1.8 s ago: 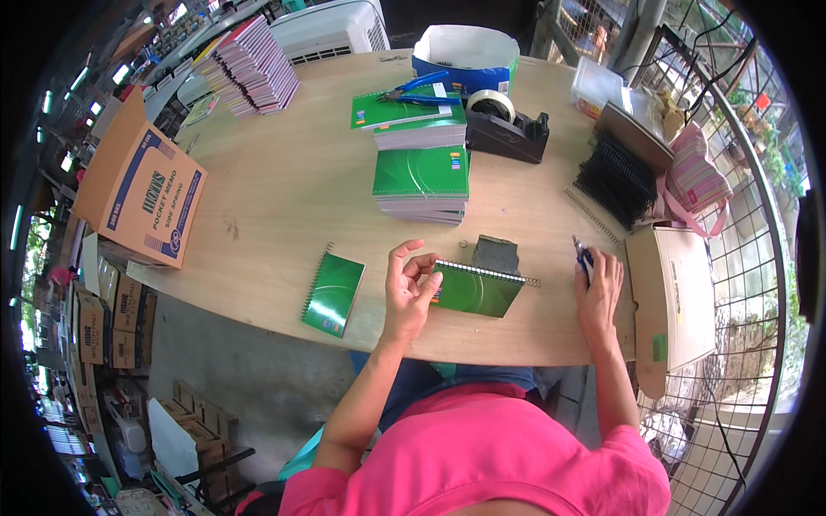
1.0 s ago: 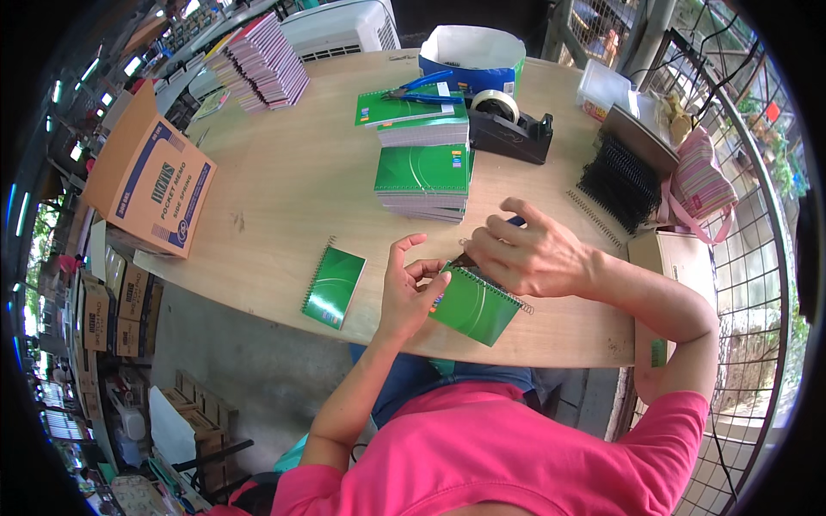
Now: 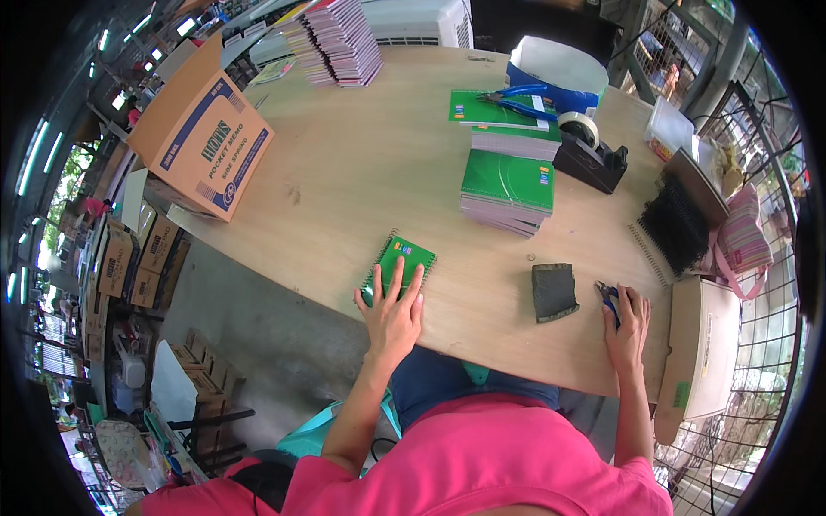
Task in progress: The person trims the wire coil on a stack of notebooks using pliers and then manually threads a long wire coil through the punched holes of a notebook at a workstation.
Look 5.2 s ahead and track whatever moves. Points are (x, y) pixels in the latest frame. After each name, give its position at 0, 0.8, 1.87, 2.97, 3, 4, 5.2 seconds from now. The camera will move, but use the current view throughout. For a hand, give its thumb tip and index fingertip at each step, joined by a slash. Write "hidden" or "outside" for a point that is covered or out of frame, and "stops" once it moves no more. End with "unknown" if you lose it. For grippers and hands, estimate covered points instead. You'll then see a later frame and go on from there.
blue-handled cutting pliers: (609, 299) (645, 300) stops
bundle of unbound green notebooks: (508, 183) (508, 183) (546, 212) (517, 194) stops
green spiral notebook: hidden hidden hidden (500, 182) (497, 184) (503, 294) (509, 297)
black wire coil: (650, 253) (650, 253) (650, 253) (650, 253) (650, 253) (573, 300) (567, 310)
left hand: (420, 298)/(421, 267) (440, 154)/(461, 163) (514, 276)/(505, 240) (477, 179)/(458, 176) (472, 177)/(454, 174) (483, 288)/(477, 280) (490, 292)/(489, 285)
right hand: (612, 311)/(623, 288) (587, 227)/(587, 207) (551, 211)/(553, 211) (552, 200)/(565, 197) (566, 206)/(580, 200) (560, 299)/(555, 288) (547, 316)/(553, 301)

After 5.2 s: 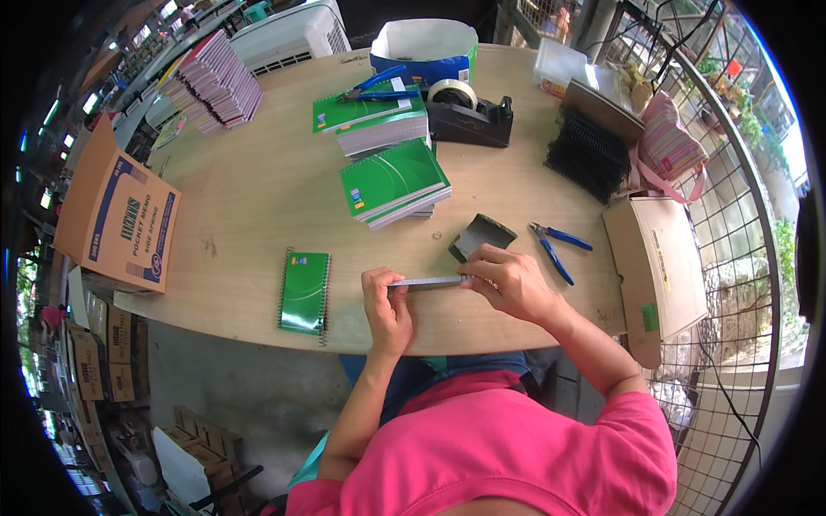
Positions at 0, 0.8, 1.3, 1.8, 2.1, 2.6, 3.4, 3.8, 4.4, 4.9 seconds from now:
blue-handled cutting pliers: (554, 245) (554, 245) (554, 245) (554, 245) (554, 245) (554, 245) (554, 245) (558, 241) (450, 237) (442, 234)
dark curved rubber pad: (481, 237) (501, 235) (488, 238) (494, 264) (506, 257) (481, 250) (453, 249) (467, 217) stops
green spiral notebook: (425, 283) (433, 286) (435, 289) (440, 286) (451, 284) (465, 281) (465, 281) (442, 277) (441, 294) (440, 303)
black wire coil: (485, 277) (509, 278) (511, 280) (511, 292) (522, 290) (509, 281) (475, 274) (452, 255) (457, 272) (457, 279)
left hand: (404, 283)/(399, 278) (429, 284)/(401, 273) (440, 285)/(404, 274) (442, 284)/(408, 272) (455, 282)/(421, 268) (458, 278)/(430, 262) (428, 273)/(412, 251) (414, 273)/(379, 230) (418, 276)/(359, 225) (416, 278)/(360, 228)
right hand: (468, 289)/(469, 272) (496, 242)/(465, 220) (484, 268)/(477, 226) (529, 252)/(495, 263) (513, 265)/(486, 265) (499, 262)/(476, 254) (475, 258)/(459, 242) (557, 251)/(567, 224) (468, 254)/(447, 231) (462, 253)/(439, 240)

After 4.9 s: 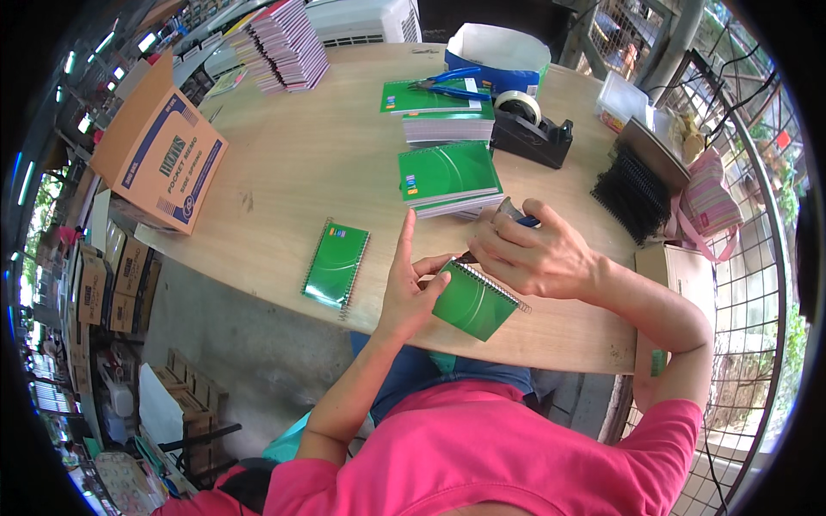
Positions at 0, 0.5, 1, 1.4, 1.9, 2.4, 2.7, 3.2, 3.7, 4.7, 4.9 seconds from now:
blue-handled cutting pliers: (503, 232) (535, 247) (562, 266) (594, 273) stops
dark curved rubber pad: (511, 214) (511, 214) (511, 214) (511, 214) (511, 214) (511, 214) (511, 214) (511, 214) (511, 214) (547, 268) (546, 273)
green spiral notebook: (475, 301) (323, 252) (335, 261) stops
green spiral notebook: hidden hidden (453, 171) (437, 169) (443, 263) (455, 270) (458, 272) (458, 271) (460, 275) (475, 283) (480, 286)
black wire coil: hidden hidden hidden hidden (607, 209) (535, 261) (521, 269) (511, 272) (514, 280) (544, 295) (551, 306)
left hand: (451, 274)/(406, 214) (313, 281)/(298, 253) (345, 241)/(328, 218) (403, 159)/(392, 163) (410, 265)/(413, 244) (437, 265)/(435, 259) (438, 265)/(434, 261) (440, 266)/(436, 264) (453, 276)/(440, 268) (485, 289)/(451, 266) (490, 292)/(457, 269)
right hand: (502, 259)/(483, 241) (560, 265)/(567, 237) (577, 264)/(588, 243) (603, 205)/(610, 193) (616, 198)/(615, 185) (511, 259)/(508, 251) (506, 274)/(504, 264) (500, 280)/(501, 264) (497, 256)/(518, 237) (542, 272)/(521, 275) (544, 276)/(518, 275)

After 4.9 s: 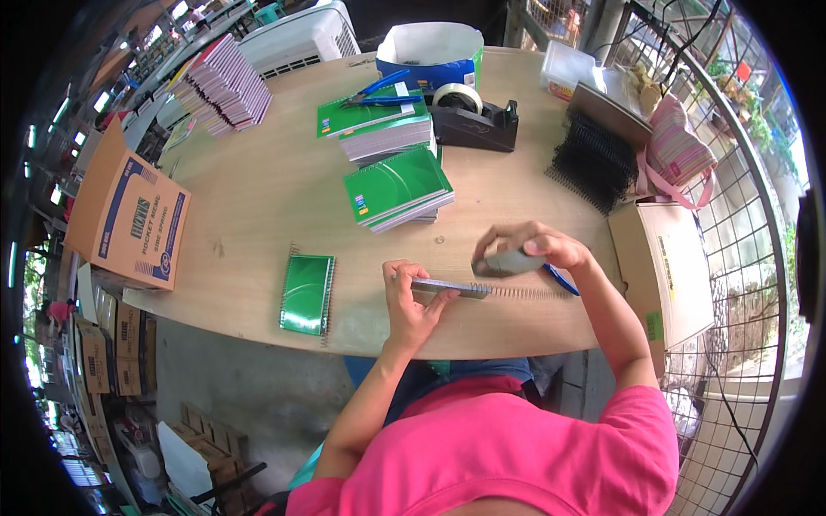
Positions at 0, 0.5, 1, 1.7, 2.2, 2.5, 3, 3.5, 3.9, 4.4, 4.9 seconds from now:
blue-handled cutting pliers: (559, 275) (559, 275) (559, 275) (559, 275) (559, 275) (559, 275) (559, 275) (559, 275) (559, 275) (559, 275) (418, 279)
dark curved rubber pad: (508, 263) (476, 264) (478, 267) (455, 263) (458, 262) (467, 263) (468, 262) (468, 273) (486, 232) (504, 232) (504, 232)
green spiral notebook: (449, 288) (454, 287) (453, 286) (455, 291) (458, 291) (459, 292) (454, 303) (457, 298) (450, 288) (434, 294) (436, 313)
black wire coil: (527, 293) (506, 292) (504, 288) (486, 290) (488, 289) (488, 284) (482, 300) (484, 301) (474, 274) (458, 267) (467, 282)
left hand: (462, 292)/(424, 275) (468, 292)/(431, 273) (423, 276)/(410, 264) (428, 278)/(409, 255) (431, 279)/(410, 252) (431, 281)/(413, 254) (431, 283)/(420, 267) (431, 281)/(427, 271) (430, 280)/(417, 262) (420, 273)/(393, 241) (423, 278)/(401, 246)
right hand: (510, 265)/(487, 269) (492, 258)/(481, 262) (478, 259)/(465, 257) (467, 253)/(452, 247) (469, 251)/(455, 251) (474, 252)/(460, 257) (475, 252)/(464, 250) (477, 264)/(472, 262) (492, 244)/(488, 223) (529, 257)/(532, 224) (467, 270)/(463, 256)

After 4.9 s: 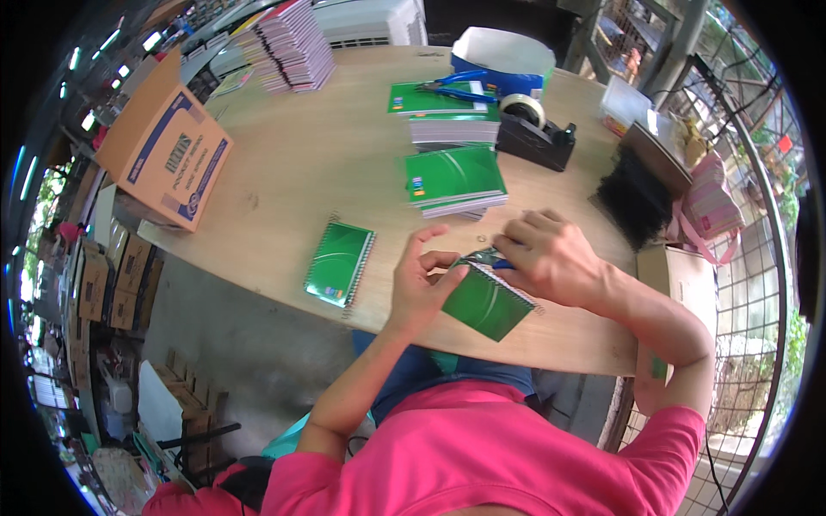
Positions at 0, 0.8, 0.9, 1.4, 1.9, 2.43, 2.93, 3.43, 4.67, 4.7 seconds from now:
blue-handled cutting pliers: (493, 259) (584, 258) (588, 255) (606, 258) stops
dark curved rubber pad: (546, 243) (546, 243) (546, 243) (546, 243) (546, 243) (546, 243) (546, 243) (545, 246) (497, 266) (501, 263)
green spiral notebook: (487, 301) (341, 271) (349, 259) stops
green spiral notebook: hidden (457, 175) (457, 175) (437, 173) (461, 272) (465, 271) (464, 271) (469, 274) (488, 286) (490, 288)
black wire coil: hidden hidden hidden hidden (559, 267) (524, 275) (516, 275) (538, 294) (524, 300) (524, 300)
left hand: (463, 270)/(448, 235) (364, 229)/(375, 219) (381, 205)/(381, 191) (400, 161)/(388, 161) (430, 269)/(436, 252) (444, 266)/(440, 261) (441, 268)/(440, 262) (471, 278)/(447, 259) (488, 285)/(464, 262) (485, 284)/(461, 261)
right hand: (509, 270)/(508, 256) (591, 268)/(602, 253) (598, 258)/(609, 246) (612, 218)/(616, 212) (548, 261)/(541, 247) (519, 275)/(517, 267) (507, 277)/(510, 272) (546, 278)/(537, 231) (515, 267)/(505, 268) (515, 263)/(506, 264)

